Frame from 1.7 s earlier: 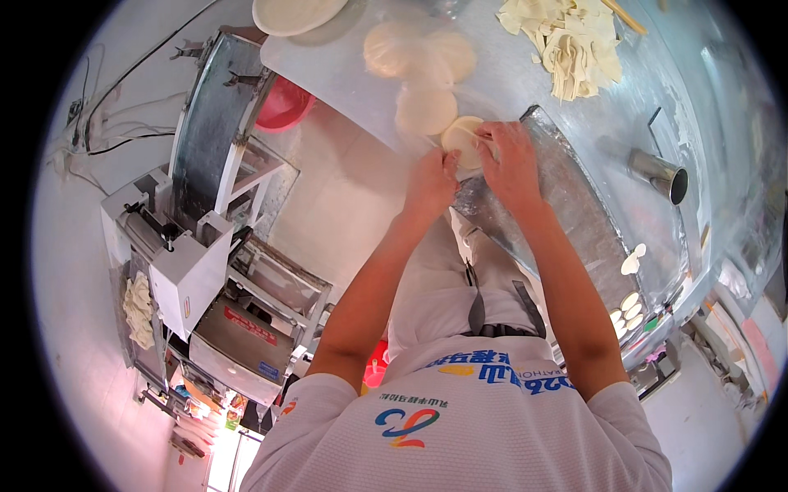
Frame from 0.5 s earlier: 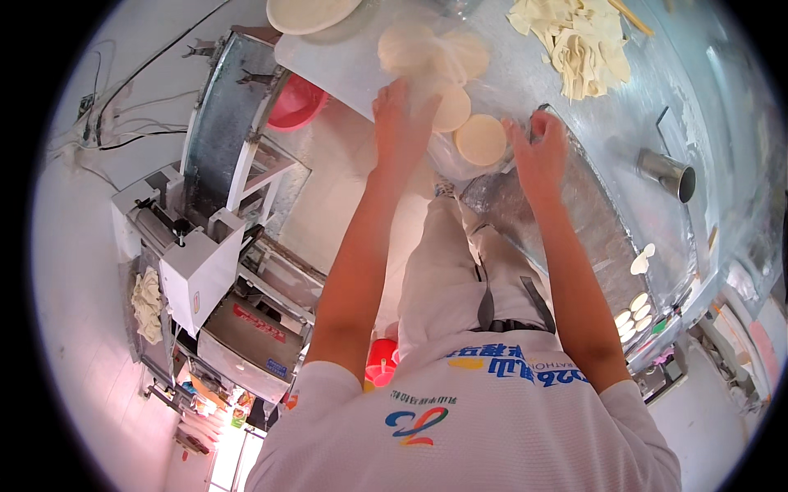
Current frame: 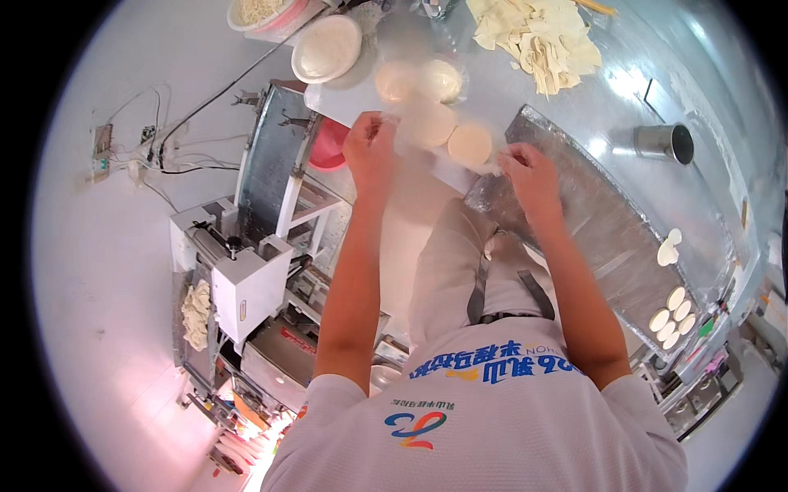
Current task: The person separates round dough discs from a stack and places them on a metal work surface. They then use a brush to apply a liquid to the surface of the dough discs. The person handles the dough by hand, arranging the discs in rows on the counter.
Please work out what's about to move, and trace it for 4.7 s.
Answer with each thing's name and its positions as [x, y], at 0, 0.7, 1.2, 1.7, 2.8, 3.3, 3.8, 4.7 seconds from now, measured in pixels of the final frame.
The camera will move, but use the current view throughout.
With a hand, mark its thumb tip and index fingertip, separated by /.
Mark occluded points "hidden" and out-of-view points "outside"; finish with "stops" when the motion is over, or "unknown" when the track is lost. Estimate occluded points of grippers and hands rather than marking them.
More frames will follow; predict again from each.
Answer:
clear plastic bag: [446, 138] [424, 130] [442, 136] [439, 133] [440, 137] [453, 144] stops
left hand: [390, 121]/[392, 123] [381, 119]/[389, 115] [424, 122]/[431, 117] [428, 124]/[434, 115] [399, 107]/[395, 100] [542, 214]/[548, 200] [638, 264]/[653, 255] [639, 242]/[643, 230]
right hand: [501, 158]/[503, 158] [462, 124]/[457, 116] [431, 127]/[429, 113] [453, 120]/[448, 123] [462, 177]/[460, 165] [558, 238]/[531, 214] [627, 313]/[623, 308] [754, 264]/[752, 265]

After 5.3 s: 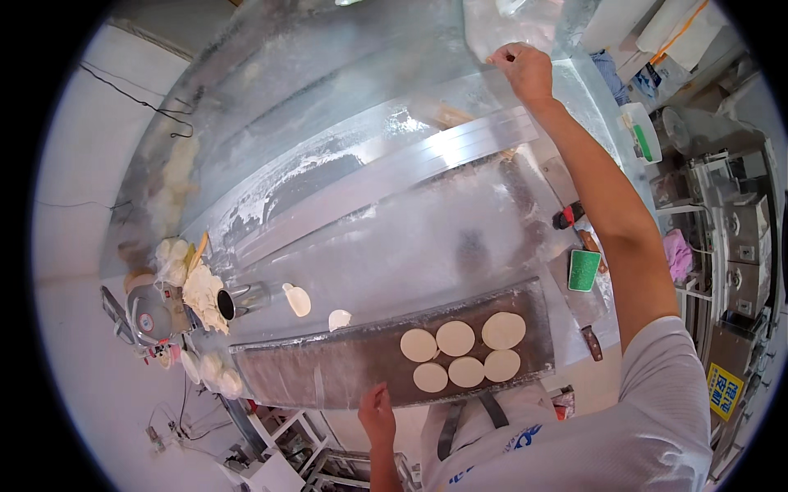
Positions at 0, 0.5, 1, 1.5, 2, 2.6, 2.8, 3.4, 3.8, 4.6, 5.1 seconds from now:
clear plastic bag: [507, 25] [489, 216] [373, 458] [351, 489] outside outside outside [364, 488] [355, 489] stops
left hand: [385, 393]/[383, 387] [423, 312]/[416, 292] [368, 399]/[388, 389] [345, 423]/[350, 417] [349, 433]/[357, 427] [349, 434]/[358, 427] [355, 428]/[361, 421] [354, 423]/[366, 419] [371, 438]/[375, 433] [373, 452]/[391, 443] [382, 457]/[392, 446]
right hand: [498, 58]/[497, 58] [471, 289]/[481, 283] [408, 418]/[404, 407] [388, 444]/[389, 435] [390, 444]/[390, 438] [396, 444]/[397, 439] [398, 445]/[399, 440] [403, 440]/[406, 435] [398, 444]/[401, 439] [391, 454]/[394, 445] [399, 451]/[401, 446]

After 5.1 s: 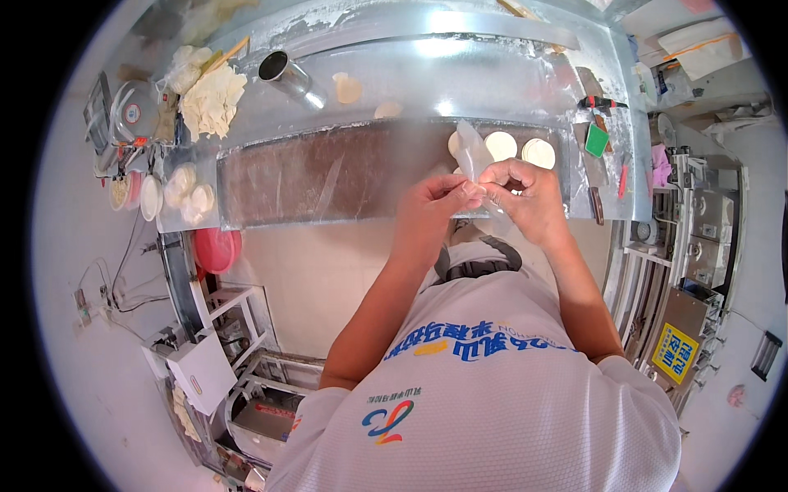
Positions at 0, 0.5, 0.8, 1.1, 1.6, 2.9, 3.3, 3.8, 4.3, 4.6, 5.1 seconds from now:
clear plastic bag: [478, 176] [481, 186] [479, 178] [477, 172] [483, 170] [509, 165] [508, 177] [418, 91] [378, 169] [385, 168] [388, 158]
left hand: [470, 185]/[474, 184] [468, 182]/[471, 184] [472, 184]/[473, 186] [475, 181]/[474, 182] [470, 175]/[472, 175] [414, 163]/[413, 157] [448, 191]/[447, 162] [364, 131]/[353, 116] [352, 176]/[353, 171] [359, 171]/[355, 171] [371, 171]/[365, 178]
right hand: [483, 188]/[486, 182] [491, 192]/[492, 183] [490, 193]/[488, 187] [496, 183]/[488, 180] [490, 183]/[490, 182] [561, 165]/[553, 162] [510, 165]/[497, 152] [481, 144]/[478, 139] [455, 174]/[456, 168] [440, 163]/[454, 153] [400, 179]/[400, 158]

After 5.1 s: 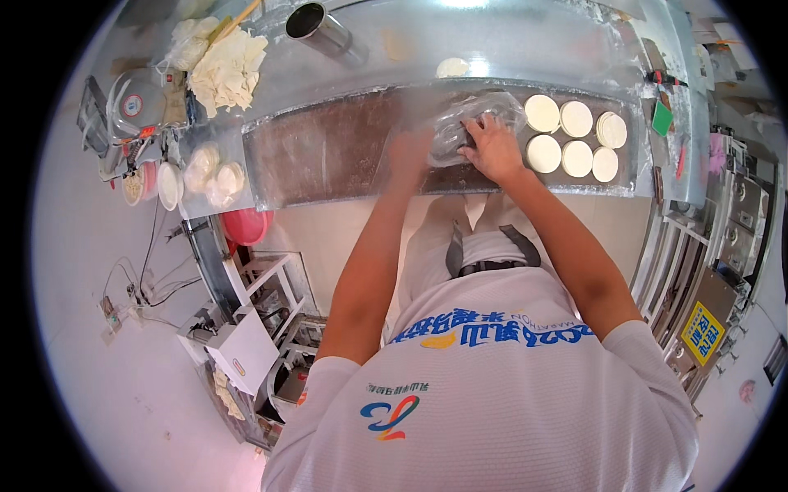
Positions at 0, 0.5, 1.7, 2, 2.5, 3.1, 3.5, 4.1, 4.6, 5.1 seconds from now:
stack of round dough discs: [543, 154] [543, 154] [530, 195] [564, 152] [600, 145] [635, 128] [630, 94] [628, 135] [652, 167] [629, 159]
left hand: [431, 137]/[422, 143] [435, 137]/[424, 118] [524, 195]/[521, 192] [554, 155]/[543, 150] [581, 141]/[569, 129] [575, 104]/[566, 101] [542, 167]/[534, 166] [611, 128]/[618, 118] [641, 180]/[638, 148] [628, 161]/[618, 131]
right hand: [467, 147]/[467, 123] [463, 137]/[460, 119] [538, 182]/[534, 172] [577, 155]/[570, 152] [612, 128]/[600, 119] [629, 128]/[617, 116] [634, 96]/[631, 93] [625, 163]/[629, 140] [640, 166]/[651, 123] [633, 155]/[606, 136]

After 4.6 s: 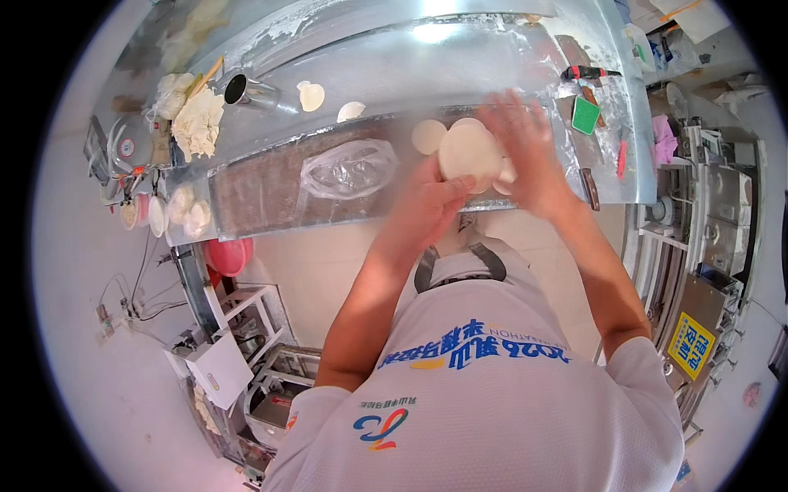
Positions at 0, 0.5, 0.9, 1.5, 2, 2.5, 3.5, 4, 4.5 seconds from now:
stack of round dough discs: [469, 156] [457, 157] [454, 146] [459, 178] [413, 184] [336, 164] [326, 156] stops
stack of round dough discs: [473, 177] [473, 177] [473, 177] [473, 177] [473, 177] [473, 177] [475, 176] [442, 213] [437, 163]
left hand: [473, 176]/[482, 144] [462, 160]/[461, 134] [442, 150]/[446, 120] [431, 125]/[481, 129] [406, 186]/[411, 178] [334, 166]/[331, 161] [426, 231]/[429, 229] [442, 215]/[446, 212] [421, 171]/[418, 164]
right hand: [494, 163]/[497, 113] [474, 152]/[461, 143] [475, 143]/[469, 134] [468, 163]/[467, 155] [422, 166]/[418, 165] [339, 154]/[334, 147] [490, 164]/[492, 159] [453, 200]/[456, 195] [496, 167]/[492, 167]

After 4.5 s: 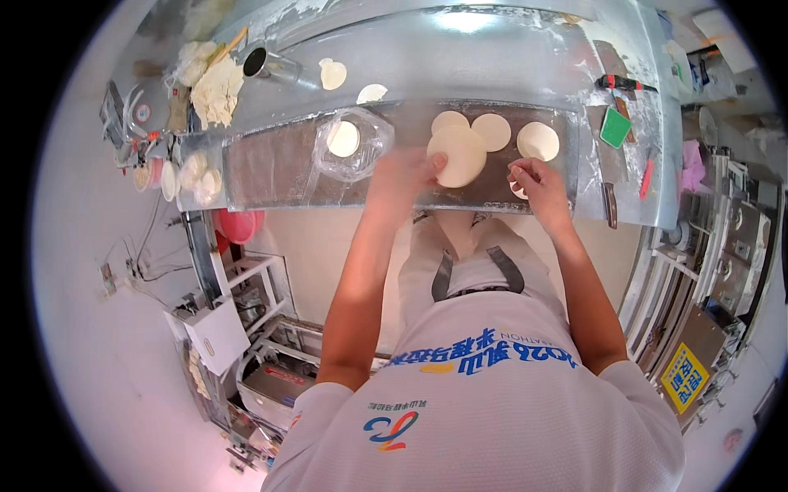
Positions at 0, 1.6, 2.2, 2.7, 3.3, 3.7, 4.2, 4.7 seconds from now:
stack of round dough discs: [456, 156] [454, 149] [462, 158] [469, 172] [472, 153] [437, 144] [280, 157] [240, 173]
left hand: [438, 162]/[436, 154] [410, 133]/[460, 112] [458, 149]/[465, 132] [424, 131]/[457, 146] [422, 130]/[473, 125] [407, 133]/[439, 119] [275, 156]/[287, 145] [241, 174]/[248, 163]
right hand: [517, 168]/[513, 168] [464, 138]/[457, 125] [510, 112]/[497, 131] [476, 157]/[476, 148] [475, 141]/[481, 136] [458, 124]/[463, 88] [254, 65]/[250, 59] [251, 38]/[246, 36]

